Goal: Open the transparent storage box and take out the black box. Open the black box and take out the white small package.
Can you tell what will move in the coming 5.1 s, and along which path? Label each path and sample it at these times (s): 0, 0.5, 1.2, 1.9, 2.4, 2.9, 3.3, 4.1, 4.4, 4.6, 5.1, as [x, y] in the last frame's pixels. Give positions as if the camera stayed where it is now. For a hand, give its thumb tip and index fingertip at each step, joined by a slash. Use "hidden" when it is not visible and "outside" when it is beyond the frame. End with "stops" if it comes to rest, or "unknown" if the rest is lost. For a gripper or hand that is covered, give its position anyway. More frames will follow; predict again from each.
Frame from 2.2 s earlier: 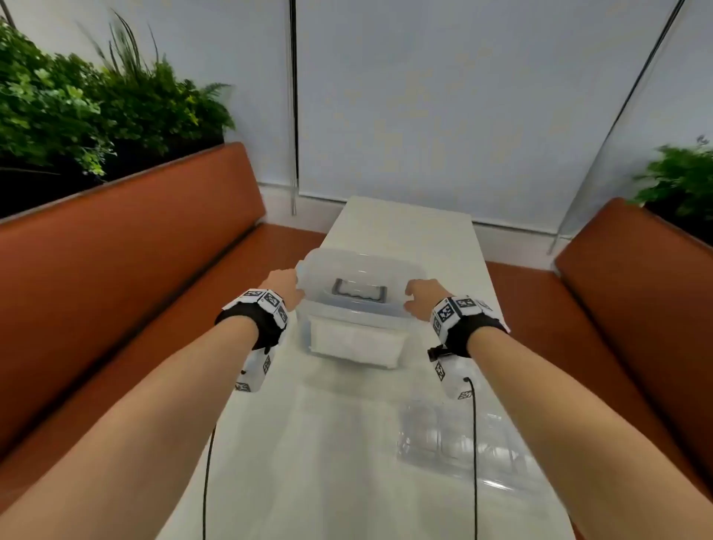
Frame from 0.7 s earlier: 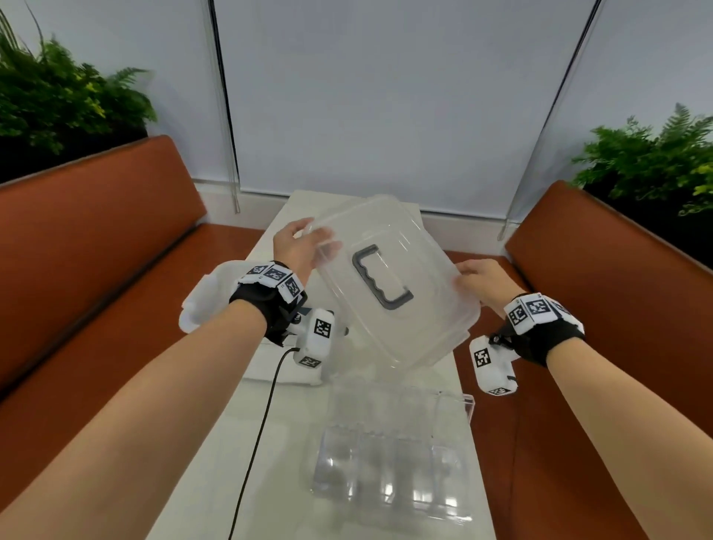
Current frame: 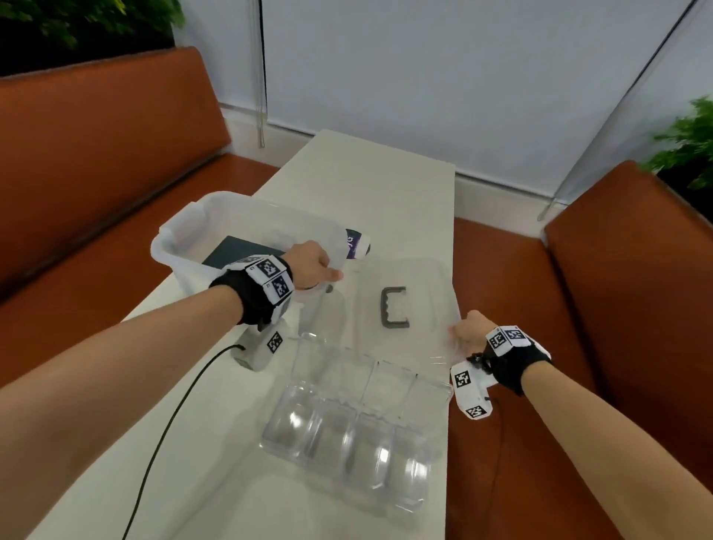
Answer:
clear lid with grey handle: [399, 310] [372, 320] stops
black cardboard box: [239, 255] [239, 255] [239, 255] [239, 255] [241, 258] [244, 252] [236, 239] [117, 337] [121, 414] [128, 427] [111, 437]
left hand: [341, 274]/[317, 274] [341, 274]/[318, 275] [234, 217]/[232, 210] [181, 228]/[184, 204] [186, 228]/[186, 205] [188, 230]/[184, 205] [190, 235]/[191, 211] [60, 299]/[87, 312] [69, 383]/[88, 385] [72, 398]/[92, 392] [67, 408]/[68, 405]
right hand: [453, 331]/[462, 331] [447, 345]/[447, 350] [305, 207]/[300, 202] [291, 267]/[304, 265] [283, 256]/[311, 264] [282, 235]/[312, 238] [258, 206]/[290, 206] [217, 301]/[224, 314] [185, 414]/[211, 398] [198, 428]/[230, 410] [180, 462]/[200, 464]

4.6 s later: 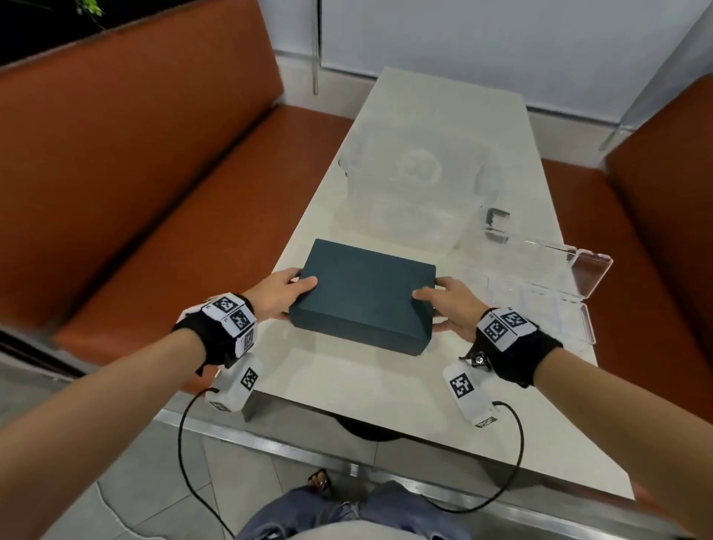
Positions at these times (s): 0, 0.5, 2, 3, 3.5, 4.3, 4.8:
black cardboard box: [363, 295] [362, 297] [372, 295] [376, 276] stops
bunch of small white packets: hidden hidden hidden hidden hidden [358, 254] [346, 281]
left hand: [315, 276]/[315, 278] [321, 280]/[307, 284] [344, 213]/[335, 208] [360, 320]/[357, 294] [368, 321]/[363, 308] [377, 234]/[361, 248] [355, 271]/[358, 254]
right hand: [414, 295]/[422, 288] [418, 312]/[420, 320] [441, 240]/[448, 250] [361, 316]/[368, 304] [366, 328]/[365, 301] [371, 327]/[364, 293] [369, 315]/[364, 295]

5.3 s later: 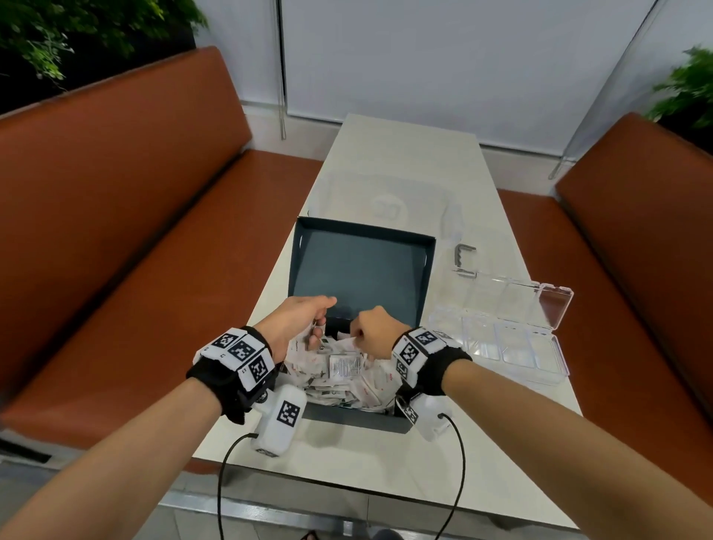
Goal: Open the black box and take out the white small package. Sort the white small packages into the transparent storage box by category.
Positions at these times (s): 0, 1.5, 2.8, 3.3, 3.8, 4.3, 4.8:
bunch of small white packets: [312, 333] [451, 271] [465, 315] [461, 306] [456, 304] [462, 305] [448, 304]
left hand: [335, 298]/[319, 316] [469, 256]/[471, 251] [490, 304]/[491, 303] [484, 300]/[481, 291] [477, 291]/[472, 284] [485, 301]/[482, 289] [469, 295]/[464, 286]
right hand: [364, 333]/[357, 342] [520, 262]/[508, 257] [508, 306]/[504, 302] [501, 291]/[503, 288] [501, 293]/[505, 292] [499, 291]/[496, 293] [497, 295]/[497, 297]

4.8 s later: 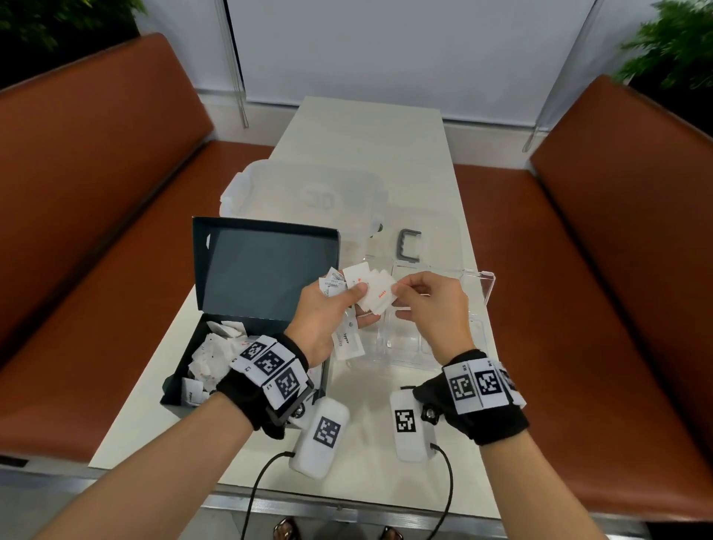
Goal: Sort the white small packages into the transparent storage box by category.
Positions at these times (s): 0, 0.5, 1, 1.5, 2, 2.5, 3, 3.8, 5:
bunch of small white packets: [346, 298] [318, 292] [314, 294] [315, 293] [331, 302] [329, 307] [332, 312] [308, 310] [308, 313]
white packet with red print: [381, 291] [369, 333] [361, 336] [361, 342] [361, 342] [361, 342] [361, 342] hidden hidden
white packet with red print: hidden [337, 283] [335, 283] [338, 283] [352, 295] [364, 291] [358, 297] [365, 331] [363, 348]
left hand: [366, 288]/[365, 278] [332, 284]/[328, 276] [331, 284]/[329, 276] [334, 284]/[332, 277] [345, 283]/[347, 283] [343, 286]/[355, 290] [358, 295]/[364, 292] [328, 299]/[336, 297] [316, 272]/[334, 286]
right hand: [399, 286]/[396, 288] [372, 315]/[366, 313] [375, 328]/[375, 321] [367, 314]/[363, 308] [370, 288]/[371, 287] [377, 271]/[370, 269] [365, 277]/[360, 278] [373, 305]/[368, 310] [355, 296]/[347, 298]

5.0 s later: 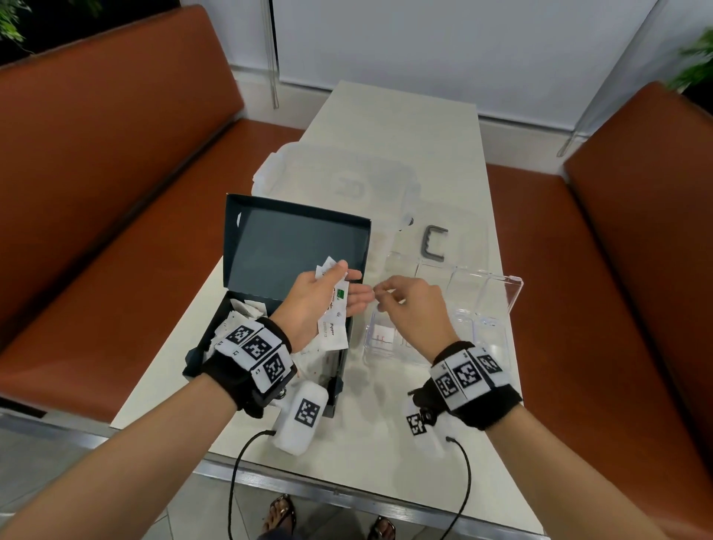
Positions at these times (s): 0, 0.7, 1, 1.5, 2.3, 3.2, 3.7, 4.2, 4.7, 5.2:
bunch of small white packets: [333, 301] [374, 281] [383, 292] [379, 297] [372, 302] [377, 284] [379, 279] [380, 283] [379, 287] hidden
white Stevia packet with green logo: [339, 295] [392, 278] [406, 289] [416, 327] [416, 336] [423, 342] stops
white packet with dark print: [332, 333] [394, 315] [404, 324] [393, 320] [386, 325] [400, 312] [470, 322] [452, 344] [450, 346] [457, 349]
left hand: [345, 261]/[361, 277] [387, 293]/[398, 276] [399, 312]/[404, 298] [388, 308]/[393, 293] [381, 311]/[386, 298] [402, 292]/[399, 291] [402, 285]/[401, 291] [403, 289]/[404, 297] [400, 284]/[404, 298] [400, 257]/[424, 296]
right hand: [381, 288]/[372, 290] [393, 292]/[397, 288] [413, 282]/[416, 274] [430, 318]/[424, 315] [434, 332]/[426, 332] [396, 295]/[401, 284] [480, 308]/[474, 309] [462, 332]/[453, 332] [451, 344]/[449, 335] [408, 272]/[409, 271]

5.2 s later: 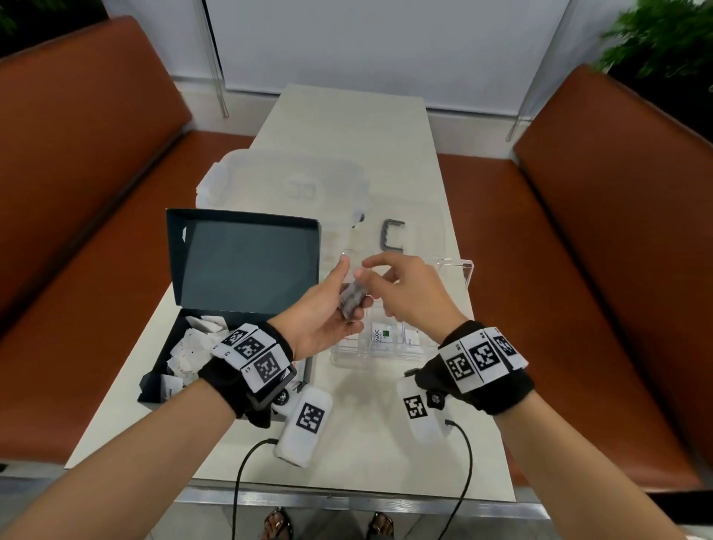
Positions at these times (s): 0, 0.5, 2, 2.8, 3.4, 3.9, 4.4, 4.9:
white Stevia packet with green logo: [353, 297] [386, 294] [381, 330] [383, 332] hidden hidden hidden hidden
left hand: [347, 254]/[375, 290] [377, 294]/[383, 292] [352, 335]/[356, 330] [344, 326]/[350, 323] [233, 343]/[236, 339] [253, 370]/[252, 335] [246, 363]/[246, 349] [222, 332]/[224, 323]
right hand: [355, 267]/[358, 267] [390, 285]/[386, 272] [375, 324]/[382, 315] [380, 313]/[383, 315] [258, 343]/[253, 341] [264, 359]/[264, 334] [261, 370]/[264, 353] [286, 380]/[271, 360]

